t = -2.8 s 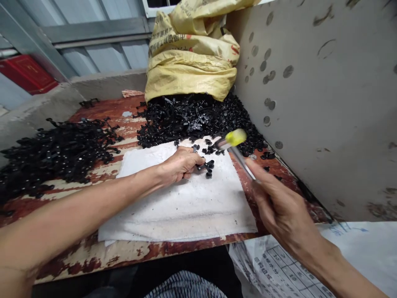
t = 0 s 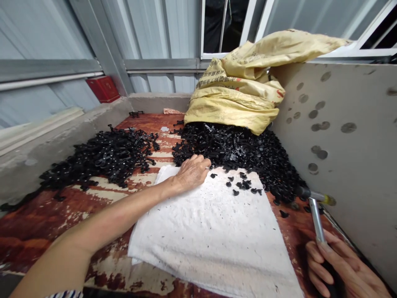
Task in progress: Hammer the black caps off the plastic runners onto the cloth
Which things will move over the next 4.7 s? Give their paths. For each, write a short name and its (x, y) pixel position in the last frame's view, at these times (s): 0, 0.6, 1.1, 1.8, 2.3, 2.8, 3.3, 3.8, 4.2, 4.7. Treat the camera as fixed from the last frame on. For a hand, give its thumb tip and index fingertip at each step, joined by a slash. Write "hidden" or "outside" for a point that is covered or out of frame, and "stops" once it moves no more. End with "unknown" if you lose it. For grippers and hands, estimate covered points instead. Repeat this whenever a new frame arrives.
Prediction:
small mallet with yellow and black tips: (321, 238) (325, 242) (327, 243) (328, 243) (331, 243) (329, 253) (348, 290) (349, 289) (295, 274) (281, 252)
black branched plastic runner: hidden hidden hidden hidden (212, 141) (246, 192) (285, 285) (282, 255) (232, 223) (201, 192)
left hand: (205, 168)/(207, 169) (214, 176)/(215, 178) (213, 176)/(214, 180) (216, 163)/(218, 165) (214, 140)/(211, 143) (256, 180)/(253, 184) (324, 287)/(295, 261) (287, 253)/(270, 256) (237, 209)/(233, 217) (207, 185)/(205, 192)
right hand: (310, 238)/(316, 239) (314, 238)/(321, 240) (317, 242)/(322, 238) (320, 239)/(322, 239) (319, 241)/(320, 238) (315, 240)/(312, 244) (321, 264)/(322, 269) (322, 259)/(326, 262) (277, 259)/(271, 259) (265, 243)/(265, 243)

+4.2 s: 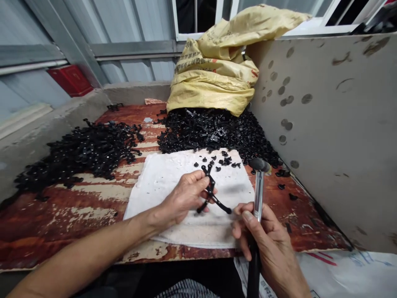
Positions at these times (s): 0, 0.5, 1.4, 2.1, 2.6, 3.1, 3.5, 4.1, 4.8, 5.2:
small mallet with yellow and black tips: (257, 217) (250, 206) (251, 206) (248, 206) (230, 176) (227, 165) (222, 178) (224, 173) (243, 187) (242, 185)
black branched plastic runner: (210, 190) (185, 172) (185, 173) (183, 173) (183, 170) (182, 172) (182, 172) (203, 181) (194, 159) (196, 159)
left hand: (214, 178)/(211, 185) (190, 166)/(188, 171) (189, 167)/(189, 172) (190, 169)/(186, 171) (190, 169)/(187, 170) (188, 169)/(186, 171) (188, 170)/(186, 171) (200, 173)/(196, 173) (197, 156)/(193, 155) (198, 156)/(195, 155)
right hand: (244, 209)/(242, 212) (237, 201)/(240, 203) (238, 201)/(240, 203) (238, 201)/(237, 203) (228, 178)/(218, 160) (227, 177)/(214, 154) (221, 181)/(210, 169) (213, 173)/(219, 178) (232, 178)/(236, 186) (233, 179)/(234, 185)

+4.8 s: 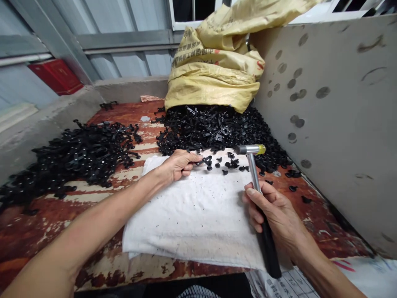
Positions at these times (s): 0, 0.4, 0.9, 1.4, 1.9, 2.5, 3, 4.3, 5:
small mallet with yellow and black tips: (258, 195) (258, 193) (258, 193) (258, 193) (254, 184) (248, 165) (254, 168) (261, 196) (261, 195)
black branched plastic runner: (198, 162) (200, 161) (201, 161) (201, 162) (200, 160) (200, 161) (200, 161) (212, 177) (211, 176)
left hand: (201, 158)/(198, 158) (203, 158)/(200, 158) (203, 158)/(199, 156) (204, 158)/(199, 157) (203, 158)/(200, 157) (204, 159)/(199, 156) (203, 158)/(200, 156) (216, 168)/(212, 174) (217, 168)/(212, 176)
right hand: (247, 186)/(249, 193) (248, 187)/(247, 191) (248, 187)/(247, 191) (248, 187)/(245, 191) (250, 186)/(239, 168) (248, 170)/(233, 147) (249, 172)/(237, 145) (257, 185)/(249, 175) (257, 186)/(249, 175)

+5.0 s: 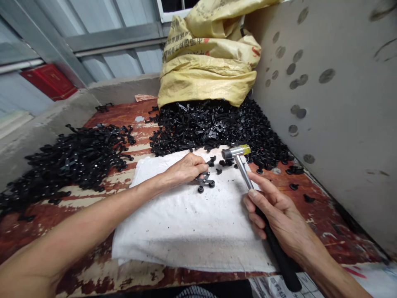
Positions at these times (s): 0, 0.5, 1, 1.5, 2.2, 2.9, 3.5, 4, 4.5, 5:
small mallet with yellow and black tips: (254, 197) (255, 197) (256, 197) (256, 197) (255, 196) (257, 196) (256, 197) (245, 180) (254, 172) (251, 175)
left hand: (208, 168)/(203, 177) (208, 167)/(199, 176) (208, 166)/(200, 175) (207, 166)/(200, 176) (210, 167)/(201, 175) (209, 167)/(201, 175) (207, 167)/(200, 174) (206, 168)/(197, 173) (206, 168)/(197, 175) (214, 174)/(204, 182)
right hand: (248, 189)/(243, 174) (249, 188)/(243, 173) (249, 188)/(243, 173) (249, 187)/(243, 173) (249, 188)/(243, 174) (251, 188)/(244, 173) (251, 189)/(243, 173) (247, 184)/(229, 159) (249, 180)/(234, 154) (239, 172)/(234, 170)

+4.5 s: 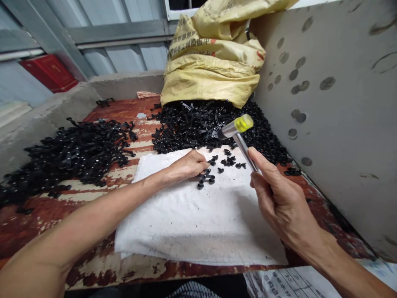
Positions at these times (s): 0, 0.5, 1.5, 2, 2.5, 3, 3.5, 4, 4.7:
small mallet with yellow and black tips: (256, 171) (253, 173) (253, 185) (256, 190) (270, 209) (271, 210) (271, 209) (272, 209) (269, 192)
black branched plastic runner: (204, 174) (206, 180) (215, 188) (208, 183) (216, 184) stops
left hand: (209, 166)/(200, 172) (217, 172)/(207, 179) (224, 177)/(219, 187) (207, 179)/(203, 189) (219, 180)/(211, 188) (221, 179)/(216, 187) (222, 180)/(216, 188) (222, 180)/(211, 186) (219, 180)/(209, 185)
right hand: (251, 178)/(237, 153) (242, 170)/(236, 168) (234, 179)/(240, 188) (253, 194)/(246, 193) (265, 209)/(260, 209) (269, 209)/(263, 212) (268, 209)/(261, 209) (267, 208)/(260, 209) (273, 204)/(256, 175)

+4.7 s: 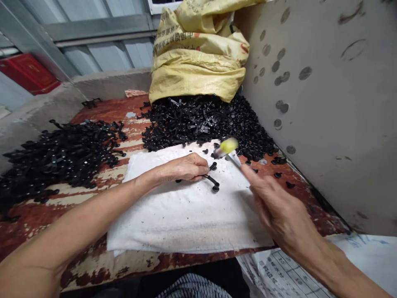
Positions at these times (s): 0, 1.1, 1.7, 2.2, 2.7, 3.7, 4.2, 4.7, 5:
small mallet with yellow and black tips: (253, 180) hidden hidden (271, 191) (300, 203) (293, 203) (296, 199) stops
black branched plastic runner: (204, 175) (73, 106) hidden hidden hidden hidden hidden hidden hidden
black branched plastic runner: hidden hidden (148, 128) (201, 154) (271, 199) (264, 197) (211, 155) (211, 160) (220, 163)
left hand: (208, 173)/(198, 179) (96, 120)/(95, 125) (152, 124)/(150, 124) (207, 147)/(203, 148) (277, 194)/(271, 195) (276, 194)/(266, 191) (217, 152)/(213, 149) (217, 159)/(215, 158) (227, 162)/(229, 162)

